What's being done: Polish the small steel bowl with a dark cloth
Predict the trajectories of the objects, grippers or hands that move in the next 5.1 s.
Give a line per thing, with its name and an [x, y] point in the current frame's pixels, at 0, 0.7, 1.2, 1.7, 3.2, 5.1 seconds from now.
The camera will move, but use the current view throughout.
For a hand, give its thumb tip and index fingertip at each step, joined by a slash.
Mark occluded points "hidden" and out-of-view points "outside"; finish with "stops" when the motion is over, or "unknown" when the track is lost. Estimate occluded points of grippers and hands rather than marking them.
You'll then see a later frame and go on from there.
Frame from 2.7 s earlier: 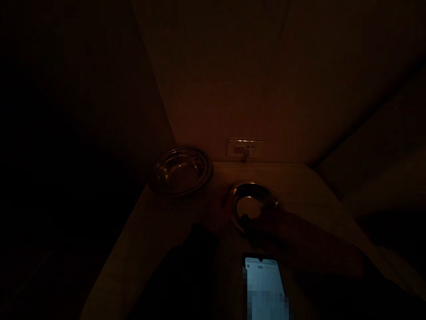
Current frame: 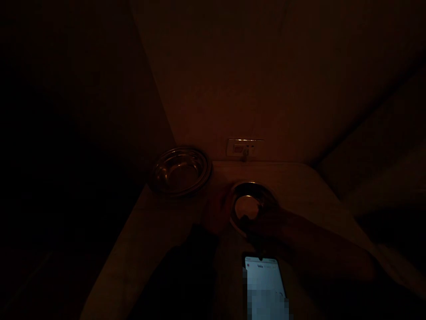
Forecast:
dark cloth: [253, 229] [248, 228] [252, 226] [245, 221] [249, 207] [239, 206]
left hand: [232, 191]/[237, 183] [231, 190]/[236, 182] [230, 188]/[237, 188] [227, 188]/[234, 187] [228, 188]/[236, 194] [225, 191]/[233, 188]
right hand: [261, 243]/[241, 232] [255, 244]/[237, 234] [256, 241]/[234, 230] [250, 233]/[232, 220] [253, 202]/[245, 197] [237, 215]/[231, 206]

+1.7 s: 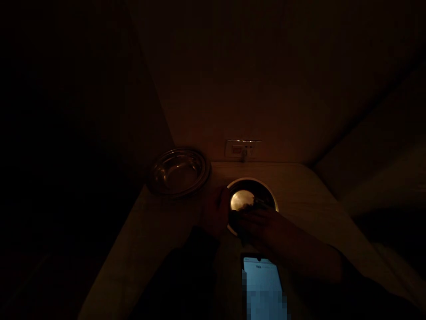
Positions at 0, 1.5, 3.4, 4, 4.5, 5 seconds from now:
dark cloth: [244, 222] [248, 208] [238, 207] [237, 213] [243, 218] [247, 220]
right hand: [249, 234]/[231, 222] [252, 203]/[244, 198] [236, 216]/[229, 207] [239, 223]/[232, 216] [245, 231]/[236, 221] [255, 232]/[249, 236]

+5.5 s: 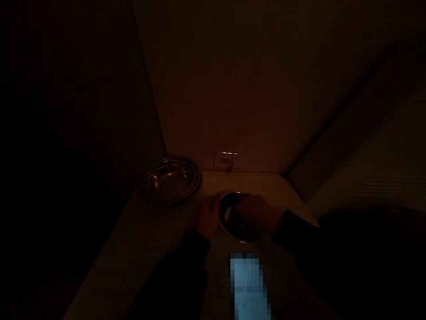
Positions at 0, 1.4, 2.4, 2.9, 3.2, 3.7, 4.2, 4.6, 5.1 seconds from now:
dark cloth: [236, 219] [234, 226] [232, 216] [235, 218] [242, 215] [228, 207] [226, 212] [225, 210] [232, 218]
left hand: [219, 197]/[225, 200] [217, 195]/[223, 192] [216, 199]/[223, 194] [217, 200]/[224, 195] [218, 198]/[224, 194] [214, 196]/[222, 198] [210, 195]/[218, 199] [210, 194]/[219, 198] [217, 200]/[222, 197]
right hand: [237, 217]/[236, 217] [235, 236]/[227, 223] [230, 214]/[222, 214] [229, 207]/[222, 205] [245, 206]/[235, 197] [228, 202]/[223, 192] [223, 217]/[212, 212] [225, 213]/[210, 207] [237, 227]/[220, 224]

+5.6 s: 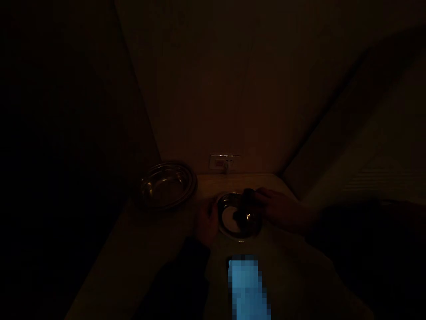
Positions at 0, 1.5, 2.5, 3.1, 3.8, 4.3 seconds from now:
small steel bowl: [239, 216] [237, 215] [240, 207] stops
dark cloth: [247, 209] [236, 223] [250, 211] [216, 230] [221, 247] [237, 241]
left hand: [216, 202]/[221, 198] [214, 202]/[219, 197] [218, 200]/[212, 191] [201, 222]/[205, 216] [204, 235]/[203, 226] [225, 212]/[220, 204]
right hand: [256, 213]/[242, 210] [239, 227]/[232, 227] [250, 195]/[236, 193] [228, 219]/[217, 220] [238, 245]/[227, 229] [250, 208]/[232, 213]

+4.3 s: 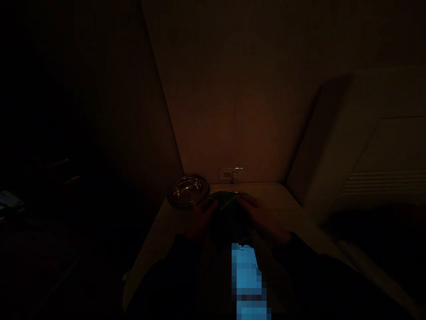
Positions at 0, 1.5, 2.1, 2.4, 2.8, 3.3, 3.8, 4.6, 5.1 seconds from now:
small steel bowl: [239, 205] [239, 205] [239, 205] [239, 205] [240, 204] [240, 195] [234, 170] [233, 166] [233, 164]
dark cloth: [229, 218] [264, 223] [272, 218] [269, 218] [279, 213] [274, 209] [250, 178] [241, 176] [239, 173]
left hand: [220, 199]/[220, 197] [249, 191]/[249, 192] [263, 200]/[266, 200] [252, 197]/[251, 193] [250, 220]/[253, 220] [238, 190]/[240, 192] [228, 164]/[232, 167] [228, 163]/[230, 163] [225, 162]/[228, 161]
right hand: [235, 197]/[227, 202] [264, 202]/[258, 201] [272, 198]/[267, 184] [273, 193]/[268, 188] [282, 190]/[280, 189] [273, 189]/[272, 186] [247, 165]/[246, 158] [241, 168]/[236, 156] [238, 168]/[234, 159]

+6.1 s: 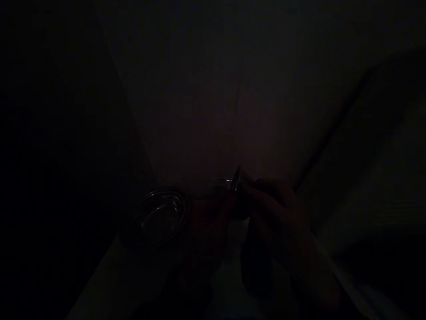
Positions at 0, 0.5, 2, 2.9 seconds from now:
dark cloth: [256, 248] [251, 238] [255, 243] [255, 246]
right hand: [247, 201]/[237, 188] [244, 204]/[233, 189] [254, 196]/[244, 182] [252, 203]/[240, 190]

